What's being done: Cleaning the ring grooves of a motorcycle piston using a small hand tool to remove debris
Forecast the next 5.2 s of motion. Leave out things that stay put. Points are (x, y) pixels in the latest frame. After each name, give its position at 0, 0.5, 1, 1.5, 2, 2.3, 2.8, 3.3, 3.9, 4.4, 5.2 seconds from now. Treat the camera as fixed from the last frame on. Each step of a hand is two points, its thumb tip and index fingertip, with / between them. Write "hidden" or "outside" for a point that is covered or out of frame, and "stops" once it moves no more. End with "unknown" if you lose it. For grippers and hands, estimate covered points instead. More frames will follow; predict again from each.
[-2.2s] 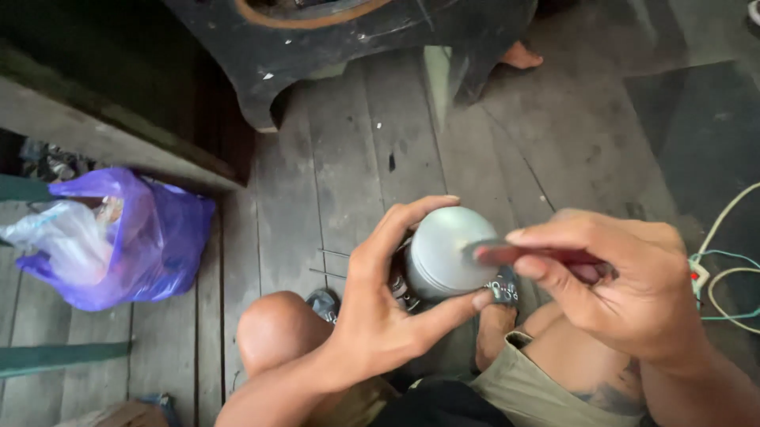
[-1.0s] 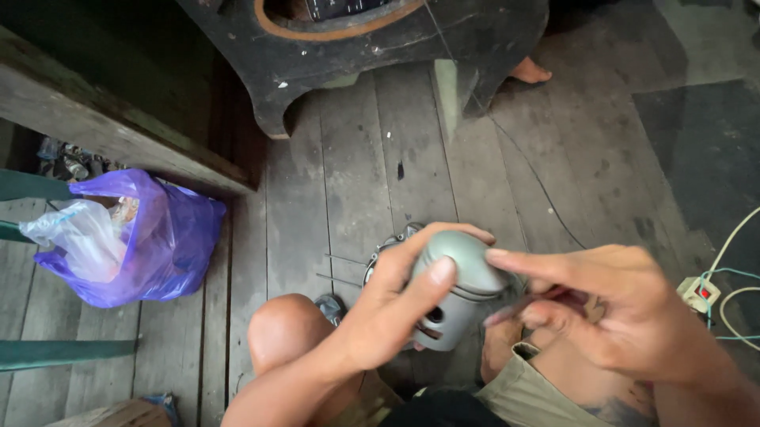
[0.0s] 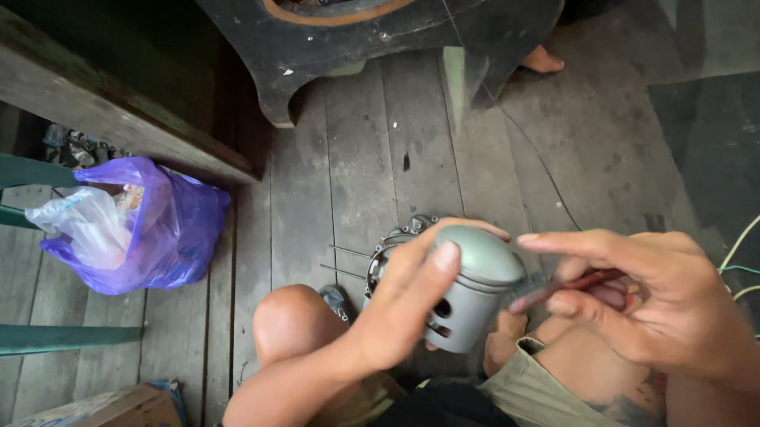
silver metal piston: (473, 288) (476, 272) (463, 266) (460, 259) (462, 260) (462, 262) (466, 265) (472, 258) (461, 256) (474, 258) (463, 258)
small red-handled wire brush: (568, 288) (584, 272) (566, 261) (559, 257) (558, 261) (561, 257) (563, 266) (549, 275) (555, 251) (542, 281) (545, 285)
left hand: (454, 248)/(500, 239) (480, 255)/(507, 231) (441, 213)/(500, 225) (441, 207)/(489, 214) (447, 211)/(494, 222) (443, 209)/(491, 219) (454, 219)/(494, 228) (460, 212)/(497, 218) (444, 207)/(485, 210) (514, 310)/(487, 217) (488, 301)/(481, 213)
right hand: (546, 298)/(529, 241) (572, 279)/(589, 238) (545, 258)/(561, 248) (536, 263)/(542, 242) (534, 263)/(542, 246) (538, 256)/(540, 238) (536, 269)/(555, 253) (528, 284)/(536, 269) (526, 253)/(545, 239) (526, 280)/(501, 237) (519, 295)/(505, 233)

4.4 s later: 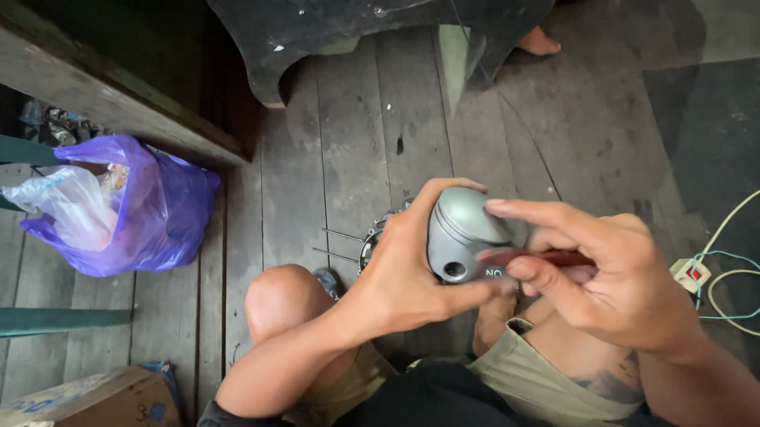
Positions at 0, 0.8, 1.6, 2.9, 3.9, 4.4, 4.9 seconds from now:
silver metal piston: (468, 235) (456, 235) (478, 242) (463, 232) (455, 213) (469, 210) (479, 219)
small red-handled wire brush: (534, 257) (537, 262) (531, 272) (553, 246) (556, 239) (574, 236) (555, 260)
left hand: (506, 286)/(481, 194) (481, 277)/(475, 189) (490, 289)/(486, 202) (506, 278)/(493, 203) (481, 254)/(444, 145) (480, 247)/(453, 167) (471, 249)/(484, 189)
right hand: (519, 257)/(495, 214) (511, 272)/(499, 210) (506, 287)/(497, 223) (525, 253)/(539, 235) (530, 242)/(546, 227) (543, 242)/(548, 222) (530, 267)/(530, 196)

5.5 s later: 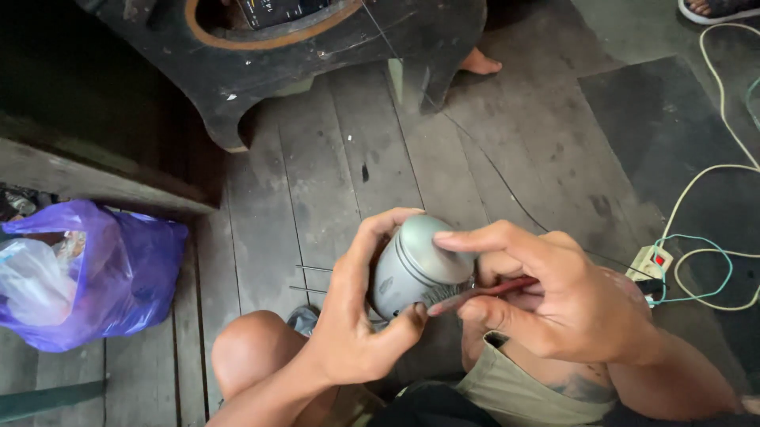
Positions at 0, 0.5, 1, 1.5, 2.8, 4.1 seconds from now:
silver metal piston: (422, 266) (418, 276) (415, 284) (417, 291) (412, 293) (395, 282)
small red-handled wire brush: (481, 293) (494, 298) (493, 307) (497, 314) (501, 286) (508, 269)
left hand: (418, 305)/(420, 223) (443, 324)/(422, 226) (416, 319)/(432, 235) (427, 339)/(425, 234) (390, 292)/(451, 228) (359, 274)/(440, 220)
right hand: (464, 309)/(442, 240) (476, 318)/(451, 251) (478, 326)/(453, 255) (483, 329)/(458, 260) (485, 300)/(456, 237) (484, 289)/(469, 231)

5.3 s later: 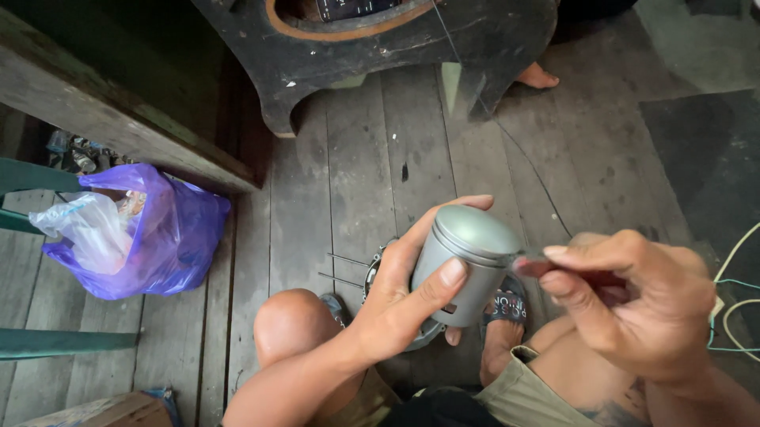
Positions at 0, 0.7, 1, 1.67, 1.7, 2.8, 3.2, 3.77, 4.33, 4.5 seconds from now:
silver metal piston: (465, 264) (461, 257) (458, 251) (466, 250) (465, 252) (457, 267) (474, 274) (434, 255) (450, 256) (487, 289)
small red-handled wire brush: (570, 273) (504, 313) (516, 301) (556, 275) (558, 271) (555, 270) (563, 290) (518, 292) (523, 287) (522, 258)
left hand: (464, 265)/(490, 204) (451, 242)/(490, 207) (435, 263)/(477, 200) (456, 271)/(473, 196) (456, 272)/(473, 196) (435, 288)/(456, 231) (496, 318)/(484, 243) (459, 300)/(407, 213) (475, 277)/(438, 225) (495, 320)/(483, 246)
right hand: (542, 274)/(556, 261) (488, 320)/(497, 308) (502, 315)/(502, 290) (524, 286)/(536, 270) (532, 276)/(547, 263) (527, 277)/(533, 251) (541, 302)/(538, 242) (500, 307)/(496, 252) (504, 294)/(496, 264) (521, 265)/(525, 241)

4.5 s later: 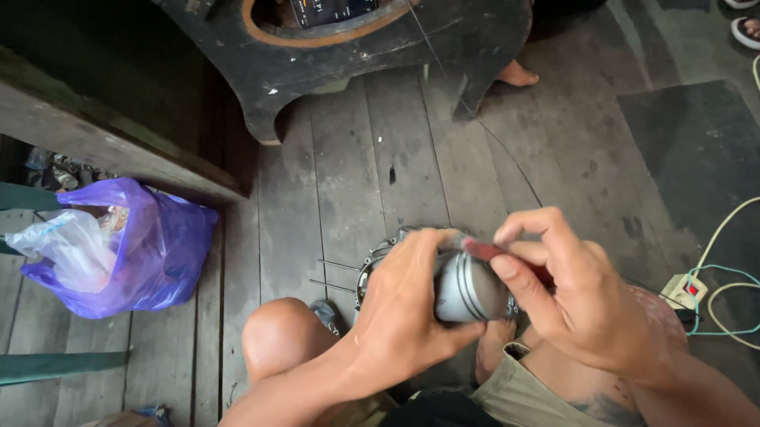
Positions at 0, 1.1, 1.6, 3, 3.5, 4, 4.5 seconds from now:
silver metal piston: (469, 288) (448, 273) (442, 288) (453, 278) (451, 250) (458, 330) (457, 343)
small red-handled wire brush: (501, 256) (529, 291) (539, 295) (517, 299) (483, 292) (514, 364) (506, 395)
left hand: (479, 318)/(463, 246) (485, 317)/(454, 240) (434, 258)/(488, 246) (483, 323)/(466, 249) (456, 292)/(429, 213) (462, 405)/(491, 324) (475, 405)/(496, 319)
right hand: (500, 263)/(504, 239) (514, 300)/(515, 283) (524, 304)/(499, 239) (506, 308)/(489, 255) (475, 298)/(473, 236) (532, 345)/(491, 314) (525, 379)/(491, 348)

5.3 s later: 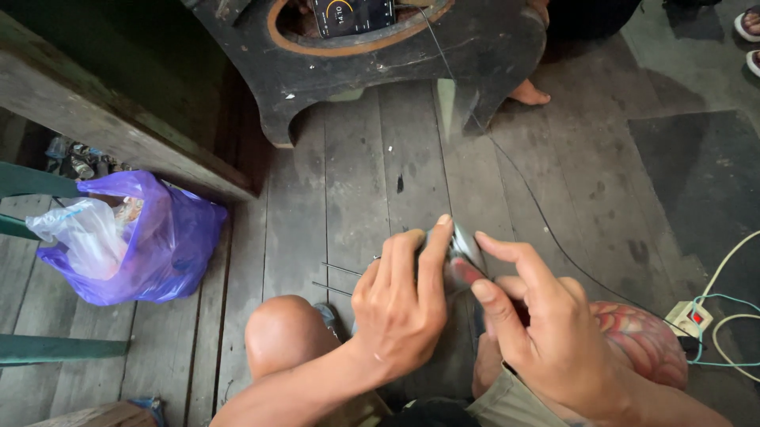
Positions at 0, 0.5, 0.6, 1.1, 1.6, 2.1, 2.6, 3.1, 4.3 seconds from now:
silver metal piston: (461, 253) (484, 253) (488, 253) (463, 292) (447, 280) (463, 301) (450, 291) (461, 277) (474, 273)
small red-handled wire brush: (473, 276) (490, 264) (495, 264) (531, 277) (533, 287) (534, 272) (526, 270) (538, 297) (517, 313)
left hand: (435, 256)/(441, 218) (460, 257)/(471, 230) (458, 263)/(477, 222) (491, 316)/(466, 238) (480, 329)/(484, 255) (495, 357)/(493, 294) (485, 335)/(471, 255) (479, 323)/(470, 235) (480, 306)/(461, 224)
right hand: (481, 287)/(481, 243) (503, 275)/(479, 226) (507, 273)/(485, 221) (532, 278)/(513, 275) (523, 291)/(511, 255) (524, 272)/(510, 253) (510, 279)/(510, 249) (525, 306)/(526, 286) (493, 323)/(480, 260)

